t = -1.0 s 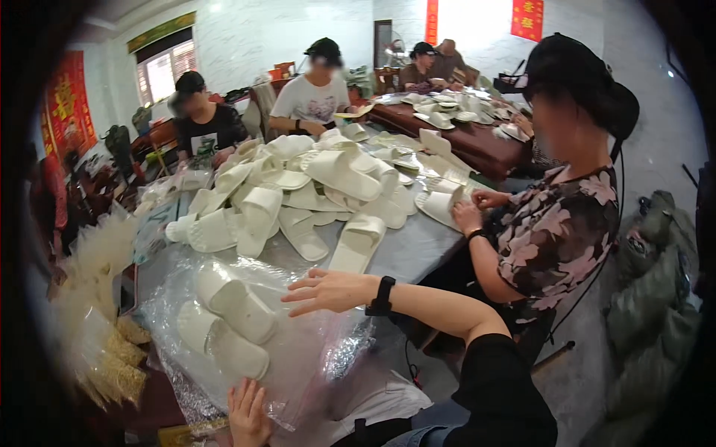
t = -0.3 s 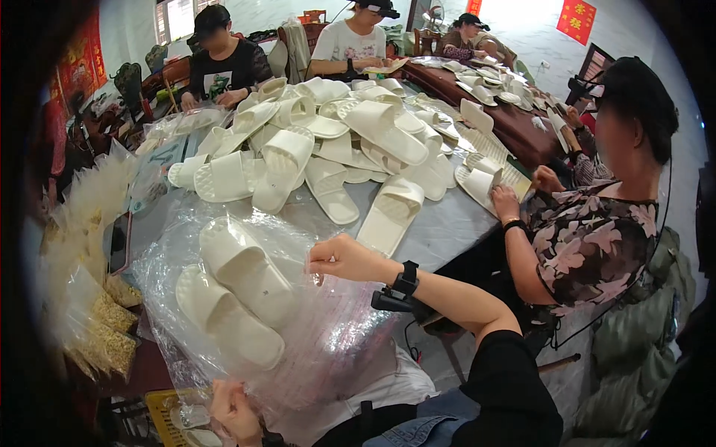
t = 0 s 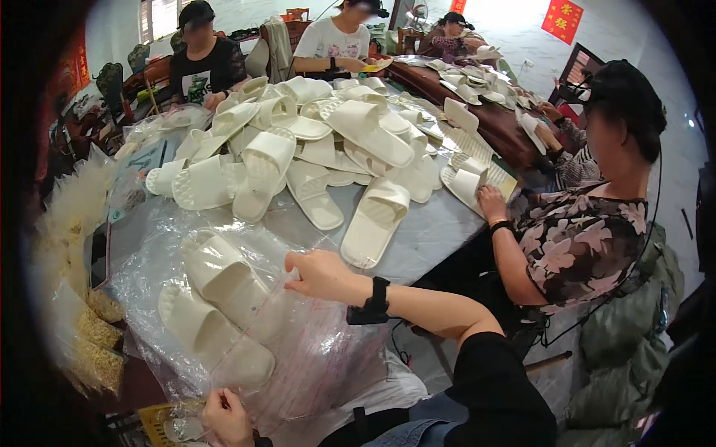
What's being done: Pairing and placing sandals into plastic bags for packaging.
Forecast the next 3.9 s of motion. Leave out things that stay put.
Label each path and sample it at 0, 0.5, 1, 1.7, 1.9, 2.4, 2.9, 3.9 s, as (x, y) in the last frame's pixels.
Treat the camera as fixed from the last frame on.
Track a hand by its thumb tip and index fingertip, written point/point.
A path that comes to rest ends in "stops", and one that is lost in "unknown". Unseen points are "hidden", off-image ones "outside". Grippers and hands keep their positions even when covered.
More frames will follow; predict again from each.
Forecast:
pair of white sandals in a clear plastic bag: (222, 310) (224, 303) (223, 293) (201, 304) (194, 309) (133, 369) hidden outside
left hand: (237, 398)/(224, 385) (287, 390)/(277, 369) (296, 350)/(271, 319) (241, 348)/(219, 316) (220, 355)/(198, 328) (114, 424)/(115, 396) unknown
right hand: (288, 283)/(293, 269) (287, 279)/(303, 269) (293, 269)/(305, 265) (256, 298)/(243, 304) (271, 331)/(250, 302) (280, 333)/(259, 307) (291, 322)/(273, 292) (309, 306)/(290, 277)

